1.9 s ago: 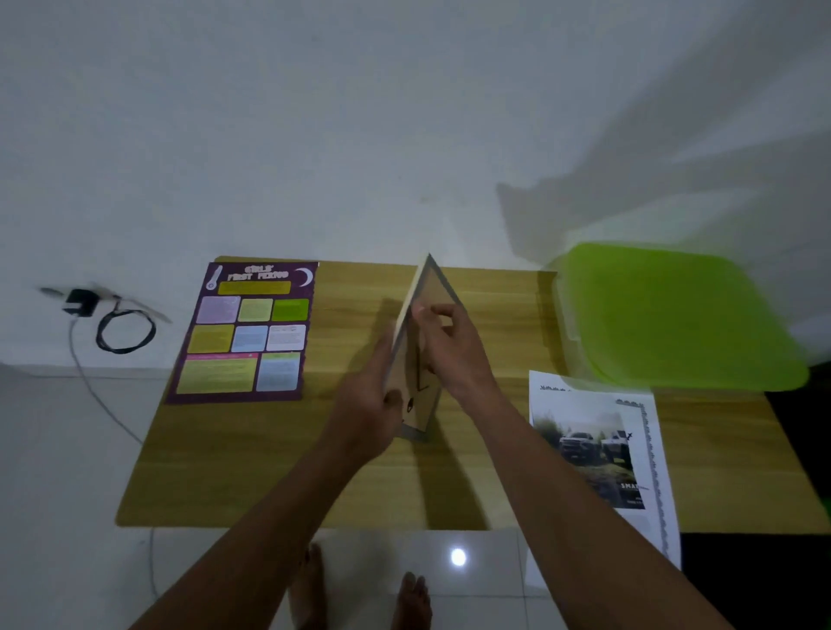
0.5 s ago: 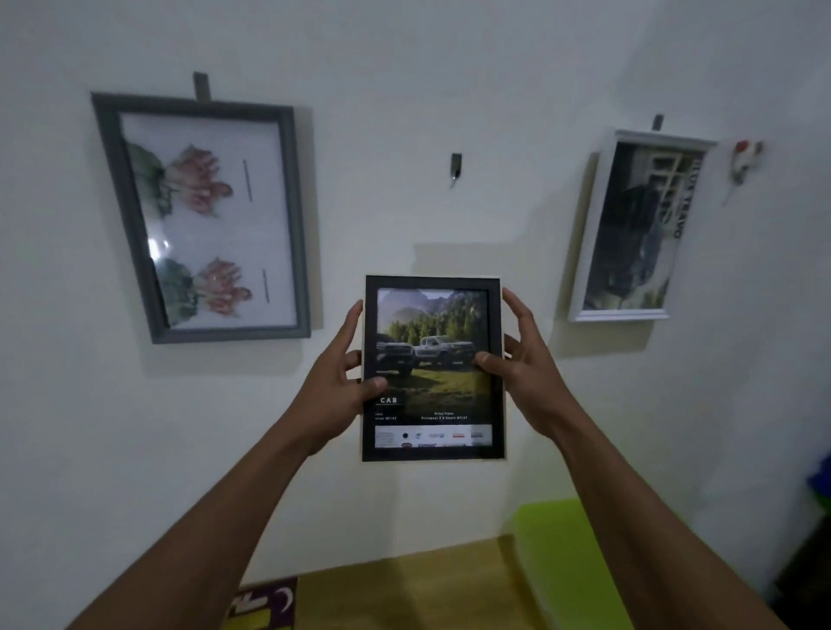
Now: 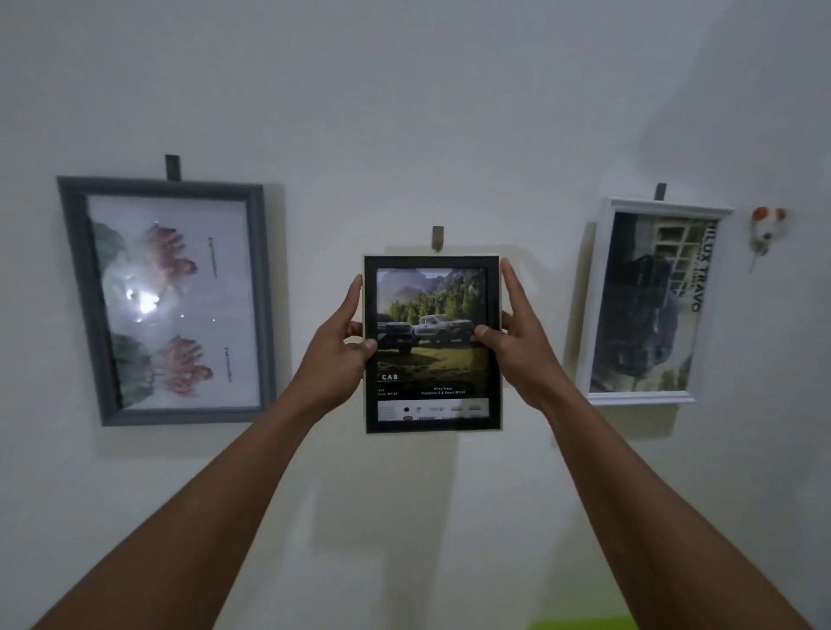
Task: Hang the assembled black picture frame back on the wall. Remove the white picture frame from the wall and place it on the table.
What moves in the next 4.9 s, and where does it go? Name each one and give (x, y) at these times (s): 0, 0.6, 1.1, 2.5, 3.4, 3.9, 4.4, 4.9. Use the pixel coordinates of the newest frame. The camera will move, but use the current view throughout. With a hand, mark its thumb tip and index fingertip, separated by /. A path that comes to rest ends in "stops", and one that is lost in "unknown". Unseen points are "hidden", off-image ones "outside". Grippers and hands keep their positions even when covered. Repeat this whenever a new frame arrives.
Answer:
black picture frame with truck photo: (432, 343) (438, 311) stops
white picture frame: (651, 304) (651, 304) (651, 304) (651, 304) (651, 304) (651, 304) (648, 306) (627, 306)
Hilux Travo car picture: (652, 304) (652, 304) (652, 304) (652, 304) (652, 304) (652, 304) (648, 306) (627, 306)
left hand: (374, 335)/(361, 269) (384, 308)/(377, 245) (382, 310)/(373, 246) (382, 309)/(365, 256) (387, 304)/(364, 257) (428, 319)/(423, 290) (625, 336)/(598, 307) (605, 337)/(599, 288)
right hand: (478, 326)/(500, 259) (482, 296)/(503, 234) (479, 303)/(501, 241) (480, 301)/(506, 259) (481, 303)/(512, 262) (506, 318)/(525, 284) (711, 349)/(728, 329) (705, 332)/(719, 299)

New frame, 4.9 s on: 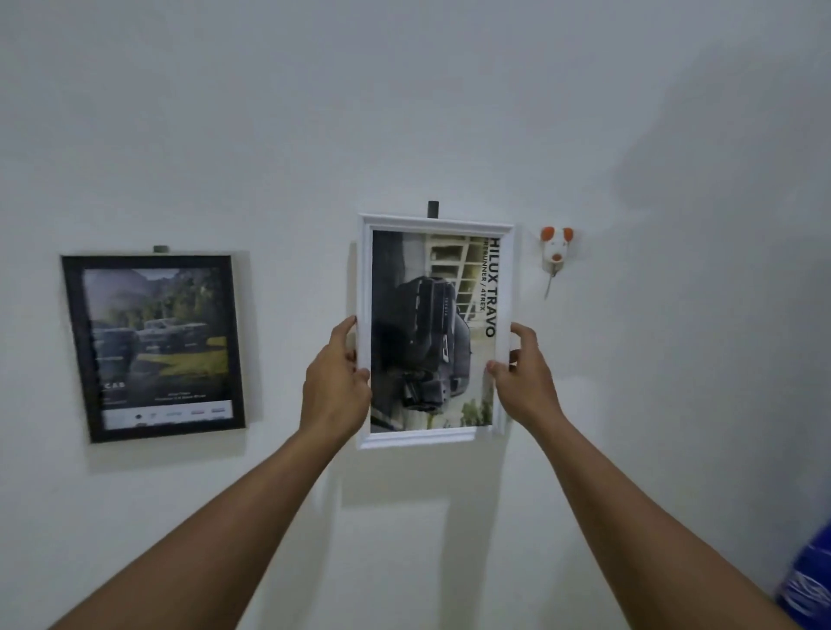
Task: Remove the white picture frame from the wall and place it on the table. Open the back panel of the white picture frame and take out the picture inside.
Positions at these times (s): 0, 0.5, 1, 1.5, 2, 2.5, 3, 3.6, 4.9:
white picture frame: (434, 331) (408, 352) outside outside outside outside outside outside outside
Hilux Travo car picture: (434, 331) (408, 351) outside outside hidden hidden hidden hidden hidden
left hand: (362, 369)/(354, 314) (314, 385)/(298, 317) outside outside outside outside outside outside outside
right hand: (490, 359)/(506, 324) (487, 377)/(501, 318) outside outside outside outside outside outside outside

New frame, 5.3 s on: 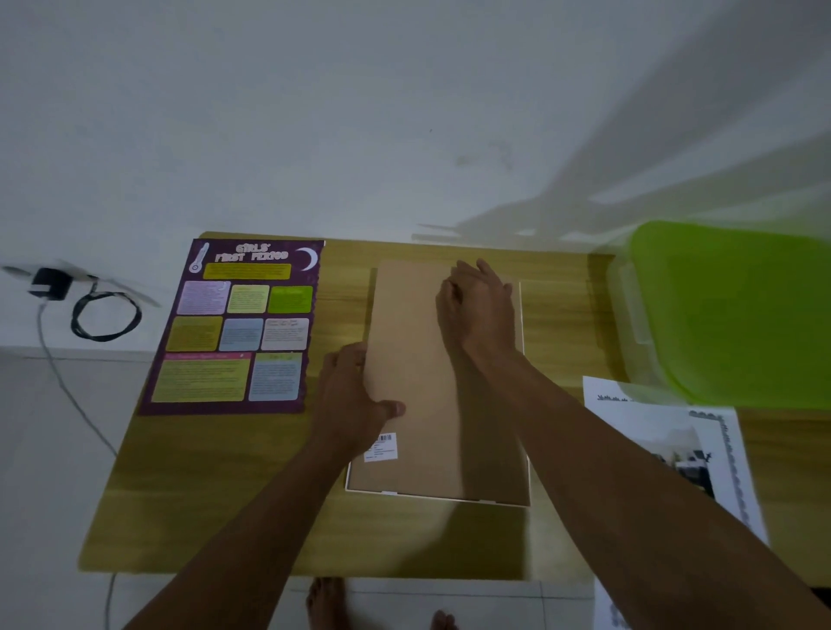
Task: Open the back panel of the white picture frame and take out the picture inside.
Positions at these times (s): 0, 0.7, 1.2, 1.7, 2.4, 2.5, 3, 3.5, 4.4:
white picture frame: (441, 384) (436, 379) (429, 375) stops
brown backing board: (441, 377) (435, 371) (428, 366) (431, 363) (430, 356) (432, 353) (584, 351) (688, 337) (722, 331)
left hand: (408, 407)/(371, 349) (402, 397)/(362, 342) (390, 383)/(354, 340) (388, 387)/(354, 347) (381, 377)/(353, 319) (381, 371)/(352, 302) (540, 353)/(551, 285) (680, 344)/(670, 297) (474, 336)/(466, 330)
right hand: (455, 285)/(447, 289) (493, 329)/(505, 327) (491, 345)/(512, 308) (493, 339)/(511, 297) (492, 332)/(506, 302) (493, 331)/(510, 293) (688, 349)/(712, 294) (776, 336)/(803, 306) (575, 309)/(586, 294)

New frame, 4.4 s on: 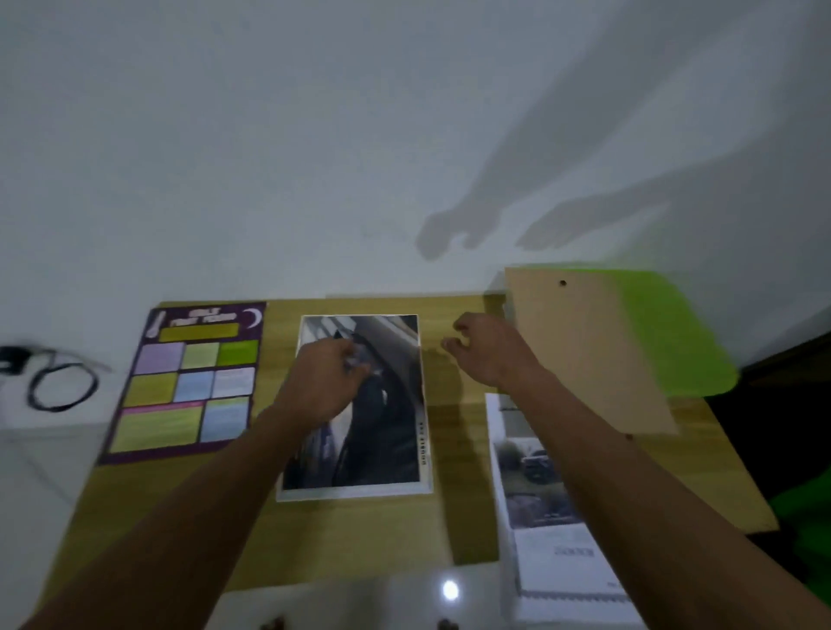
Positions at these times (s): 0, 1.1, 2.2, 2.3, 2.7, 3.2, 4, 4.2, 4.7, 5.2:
Hilux Travo car picture: (360, 400) (360, 400) (360, 400) (360, 400) (348, 404) (355, 403) (360, 403) (364, 393) (360, 394) (377, 351)
purple Girls' First Period poster: (186, 378) (206, 377) (178, 385) stops
left hand: (367, 364)/(363, 360) (128, 401)/(109, 384) (211, 388)/(213, 366) (251, 392)/(251, 368) (299, 420)/(295, 402) (304, 415)/(294, 407) (311, 431)/(300, 412) (316, 410)/(311, 400) (327, 385)/(333, 377) (330, 362)/(330, 335)
right hand: (443, 337)/(456, 326) (200, 395)/(218, 365) (278, 384)/(284, 373) (303, 383)/(315, 363) (351, 401)/(388, 375) (367, 411)/(389, 377) (386, 403)/(401, 373) (372, 388)/(387, 379) (345, 339)/(339, 349) (424, 311)/(421, 268)

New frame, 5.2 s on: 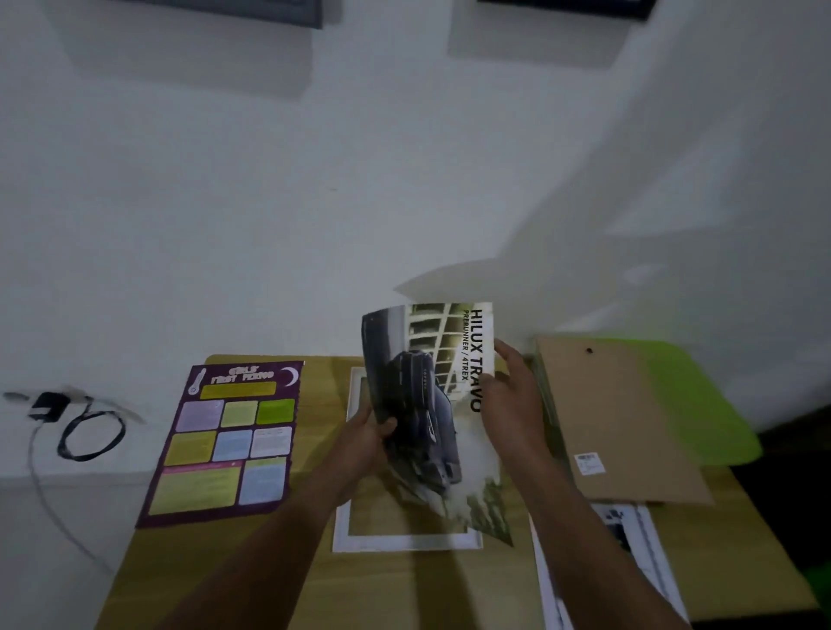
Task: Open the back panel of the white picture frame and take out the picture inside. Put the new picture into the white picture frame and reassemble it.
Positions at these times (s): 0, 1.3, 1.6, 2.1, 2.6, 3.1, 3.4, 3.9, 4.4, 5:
Hilux Travo car picture: (435, 413) (593, 600) (595, 603) (598, 580) stops
purple Girls' First Period poster: (225, 439) (225, 439) (225, 439) (225, 439) (238, 435) (238, 434) (241, 438) (337, 442) (407, 457) (408, 450)
left hand: (396, 422)/(393, 396) (564, 592)/(551, 545) (562, 594)/(554, 554) (458, 538)/(438, 507) (208, 485)/(191, 463) (165, 467)/(163, 443) (181, 459)/(188, 433) (281, 424)/(271, 402) (372, 434)/(363, 410) (390, 465)/(380, 426)
right hand: (493, 380)/(489, 340) (642, 568)/(645, 541) (641, 574)/(642, 551) (519, 524)/(522, 511) (275, 460)/(292, 450) (244, 463)/(271, 439) (205, 384)/(214, 410) (351, 411)/(354, 390) (440, 435)/(459, 405) (425, 450)/(438, 411)

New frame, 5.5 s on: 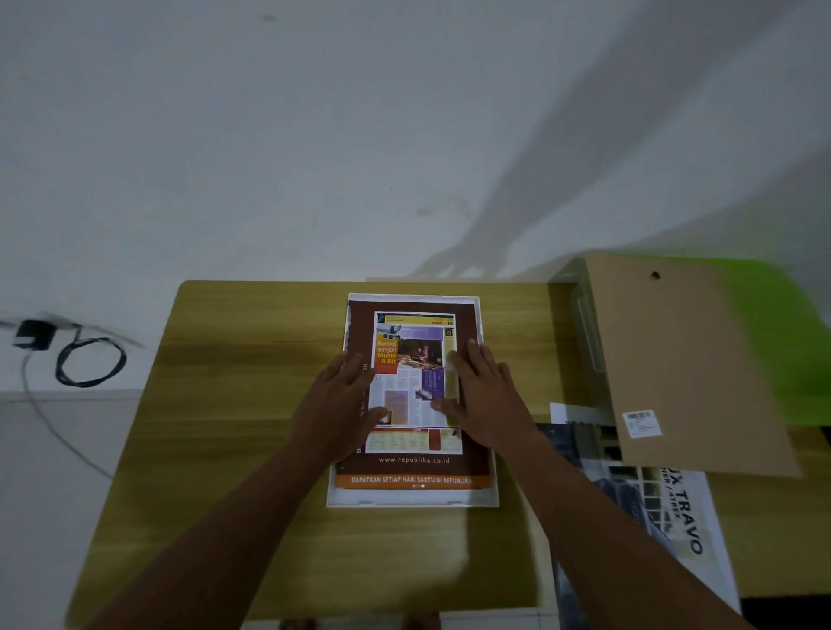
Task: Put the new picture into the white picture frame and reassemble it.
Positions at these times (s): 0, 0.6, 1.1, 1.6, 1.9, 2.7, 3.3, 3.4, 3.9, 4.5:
brown backing board: (686, 359) (686, 359) (655, 362) (651, 370) (566, 382) (415, 391) (415, 397) (414, 402) (411, 410) (410, 412)
left hand: (384, 413)/(376, 365) (529, 372)/(517, 349) (655, 365)/(617, 325) (630, 390)/(597, 336) (522, 409)/(503, 341) (360, 431)/(349, 384) (372, 417)/(342, 364) (380, 419)/(344, 360) (395, 428)/(380, 352) (388, 429)/(386, 322)
right hand: (431, 397)/(449, 349) (589, 356)/(600, 340) (751, 394)/(772, 377) (741, 413)/(758, 377) (655, 422)/(679, 389) (478, 419)/(478, 387) (445, 427)/(485, 381) (446, 432)/(485, 385) (426, 420)/(463, 339) (431, 416)/(441, 324)

